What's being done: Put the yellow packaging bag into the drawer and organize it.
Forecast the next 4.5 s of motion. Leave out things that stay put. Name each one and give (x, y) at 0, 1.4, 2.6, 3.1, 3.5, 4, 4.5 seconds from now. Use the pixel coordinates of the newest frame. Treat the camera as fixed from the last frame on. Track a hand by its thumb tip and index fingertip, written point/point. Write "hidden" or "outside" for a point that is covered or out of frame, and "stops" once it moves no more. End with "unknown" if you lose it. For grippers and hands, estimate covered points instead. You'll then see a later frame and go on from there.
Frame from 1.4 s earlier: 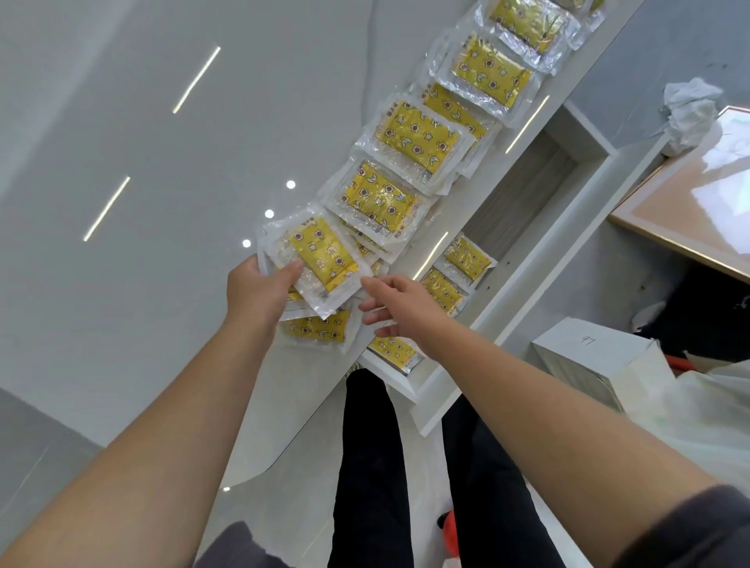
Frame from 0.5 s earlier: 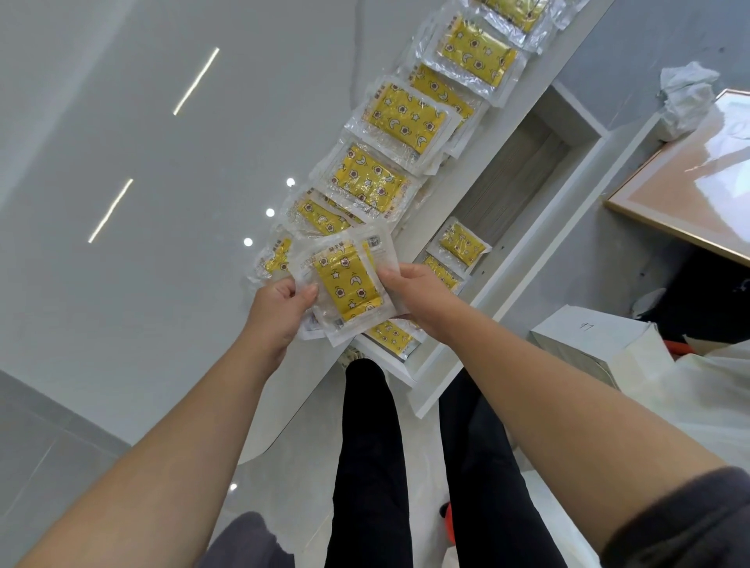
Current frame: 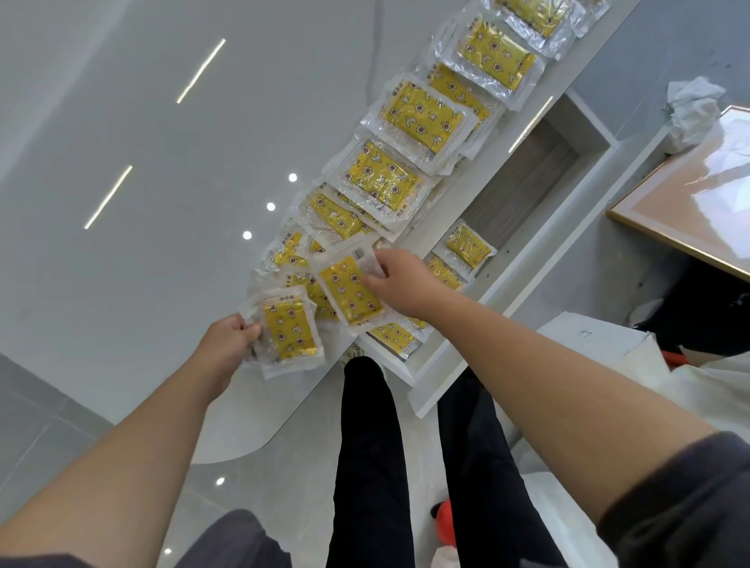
yellow patterned packets in clear wrap: (349, 288) (534, 226) (512, 198) (521, 180) (526, 167) (534, 159) (535, 151)
yellow patterned packets in clear wrap: (288, 329) (496, 270) (484, 226) (493, 206) (488, 203) (482, 219) (479, 229)
left hand: (256, 330)/(256, 336) (470, 282)/(480, 278) (472, 238)/(473, 232) (487, 203)/(486, 207) (479, 211)/(481, 207) (504, 201)/(510, 201) (484, 256)/(493, 257)
right hand: (369, 269)/(382, 281) (545, 208)/(545, 219) (519, 176)/(515, 177) (545, 160)/(536, 169) (550, 148)/(546, 143) (555, 141)/(543, 143) (533, 174)/(533, 132)

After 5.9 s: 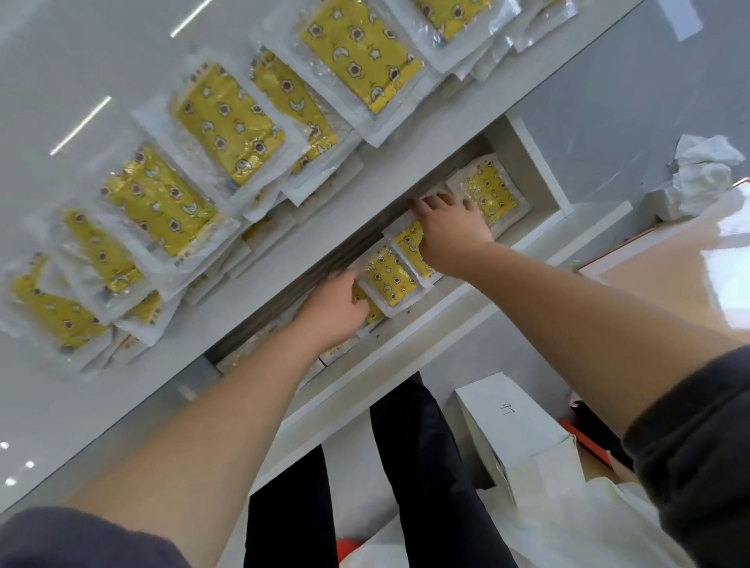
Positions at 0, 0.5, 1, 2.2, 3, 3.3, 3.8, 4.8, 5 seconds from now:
yellow patterned packets in clear wrap: (56, 307) (56, 307) (76, 305) (97, 348) (151, 345) (158, 349) (219, 385) (342, 314) (336, 318)
yellow patterned packets in clear wrap: hidden hidden hidden outside (65, 292) (56, 273) (75, 339) (285, 360) (282, 356)
left hand: (362, 296)/(363, 266) (97, 345)/(107, 340) (53, 265)/(61, 271) (2, 327)/(8, 342) (69, 303)/(61, 327) (37, 295)/(38, 309) (54, 366)/(64, 350) (274, 367)/(265, 366) (270, 364)/(260, 368)
right hand: (429, 238)/(411, 194) (231, 321)/(221, 314) (126, 338)/(107, 335) (84, 353)/(93, 348) (139, 357)/(138, 334) (149, 360)/(144, 338) (205, 398)/(214, 379) (336, 316)/(360, 283) (332, 323)/(346, 294)

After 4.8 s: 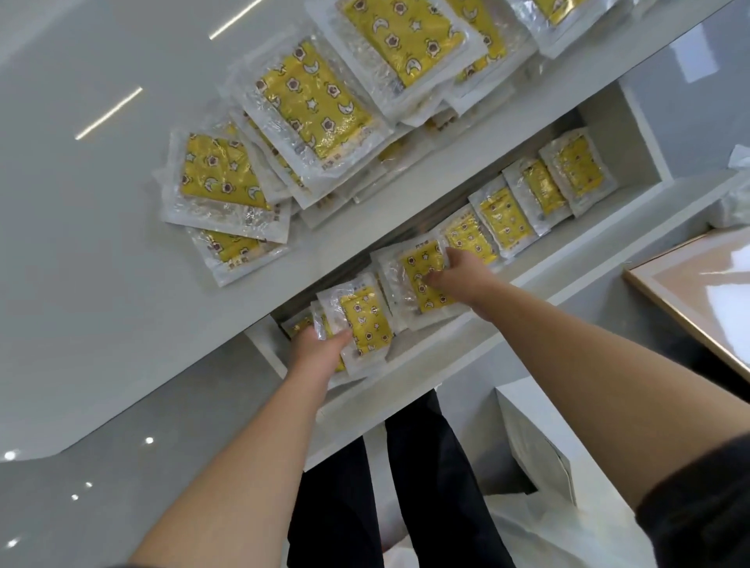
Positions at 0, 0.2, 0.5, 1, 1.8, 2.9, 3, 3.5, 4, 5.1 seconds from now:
yellow patterned packets in clear wrap: (427, 276) (416, 282) (416, 281) (429, 273) (459, 250) (442, 220) (442, 220) (442, 220) hidden hidden
yellow patterned packets in clear wrap: (223, 172) (223, 172) (223, 172) (223, 172) (223, 172) (175, 159) (138, 155) (247, 158) (352, 149) (387, 159)
yellow patterned packets in clear wrap: (312, 98) (312, 98) (312, 98) (312, 98) (312, 98) (312, 98) (312, 98) (312, 98) (312, 98) (293, 95)
left hand: (353, 327)/(341, 326) (343, 326)/(332, 329) (321, 336)/(311, 344) (353, 332)/(324, 293) (383, 302)/(361, 273) (124, 185)/(123, 179) (76, 175)/(71, 171) (187, 104)/(183, 69) (242, 74)/(219, 65) (254, 88)/(237, 89)
right hand: (424, 276)/(444, 248) (416, 285)/(425, 260) (420, 283)/(424, 262) (439, 275)/(443, 267) (481, 253)/(480, 231) (313, 222)/(281, 208) (302, 222)/(269, 207) (221, 152)/(233, 160) (332, 146)/(335, 151) (371, 150)/(370, 154)

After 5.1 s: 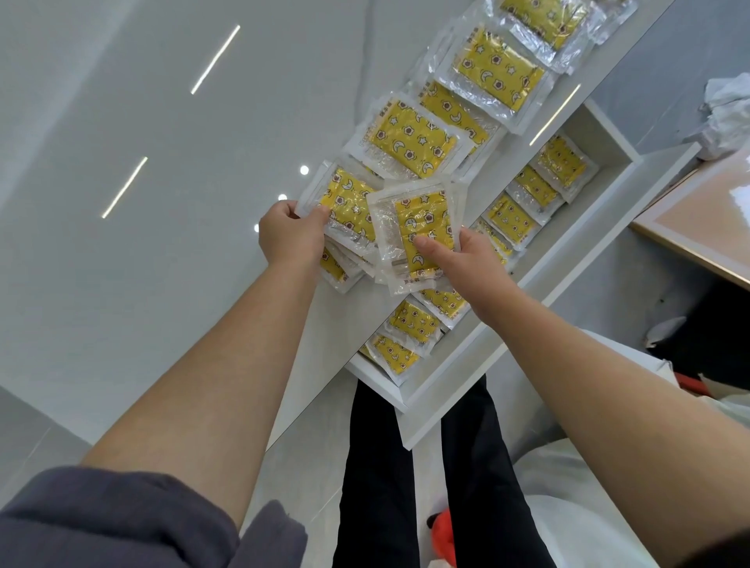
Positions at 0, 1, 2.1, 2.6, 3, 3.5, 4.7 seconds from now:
yellow patterned packets in clear wrap: (424, 233) (441, 268) (570, 167) (536, 190) (533, 202) (554, 171) (550, 177)
yellow patterned packets in clear wrap: (349, 204) (307, 245) (507, 208) (492, 222) (486, 226) (486, 233) (497, 241)
left hand: (322, 205)/(315, 212) (274, 267)/(273, 260) (485, 217)/(480, 214) (474, 222)/(469, 228) (471, 227)/(467, 232) (469, 226)/(449, 227) (481, 205)/(487, 208)
right hand: (415, 234)/(414, 234) (430, 277)/(429, 274) (580, 162)/(579, 152) (550, 185)/(548, 179) (551, 197)/(557, 191) (593, 161)/(581, 153) (560, 165)/(558, 167)

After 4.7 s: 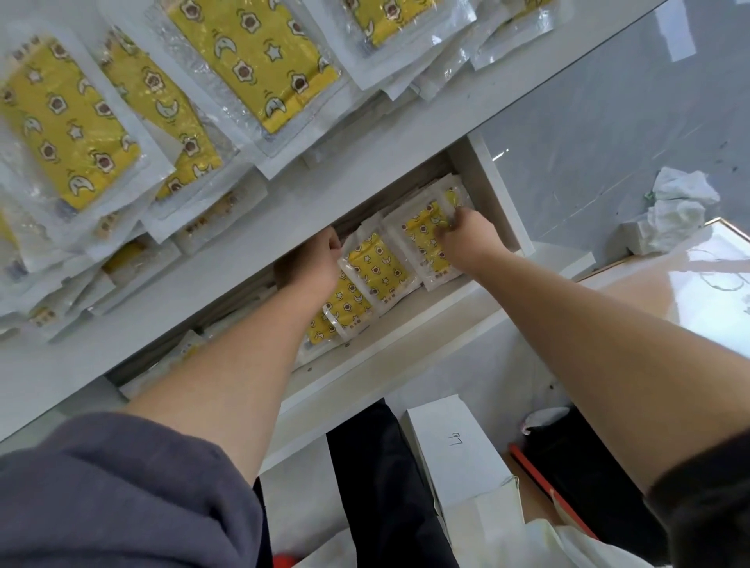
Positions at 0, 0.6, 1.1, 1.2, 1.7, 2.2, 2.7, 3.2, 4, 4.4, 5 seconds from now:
yellow patterned packets in clear wrap: (343, 297) (343, 300) (316, 307) stops
yellow patterned packets in clear wrap: outside outside outside outside outside outside outside outside (100, 327) (129, 341) (170, 362)
left hand: (331, 246)/(337, 253) (329, 254)/(330, 251) (172, 301)/(192, 307) (56, 285)/(86, 285) outside outside outside outside outside outside outside
right hand: (438, 224)/(441, 225) (446, 243)/(457, 208) (314, 267)/(301, 267) (250, 269)/(234, 268) outside outside outside outside (52, 371)/(88, 344) (83, 384)/(113, 354) (140, 403)/(154, 383)

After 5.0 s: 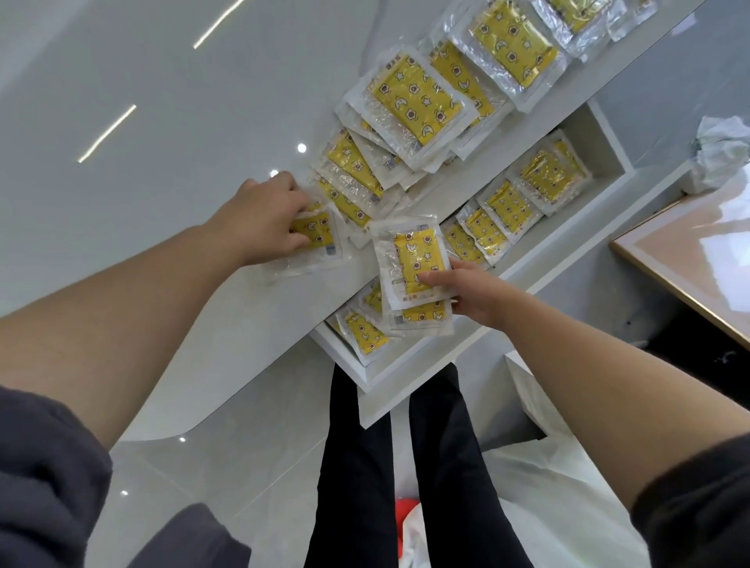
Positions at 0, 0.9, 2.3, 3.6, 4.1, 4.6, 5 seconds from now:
yellow patterned packets in clear wrap: (421, 260) (446, 247) (410, 291) (419, 286) stops
yellow patterned packets in clear wrap: (311, 230) (405, 300) (380, 328) (402, 308) (416, 309) stops
left hand: (308, 236)/(299, 224) (405, 290)/(387, 292) (346, 315)/(344, 303) (387, 296)/(382, 269) (413, 237)/(414, 234) (415, 259)/(405, 244) (395, 267)/(402, 260)
right hand: (416, 281)/(415, 273) (453, 248)/(458, 232) (424, 292)/(426, 287) (457, 275)/(467, 243) (463, 234)/(438, 206) (469, 235)/(441, 214) (457, 250)/(438, 246)

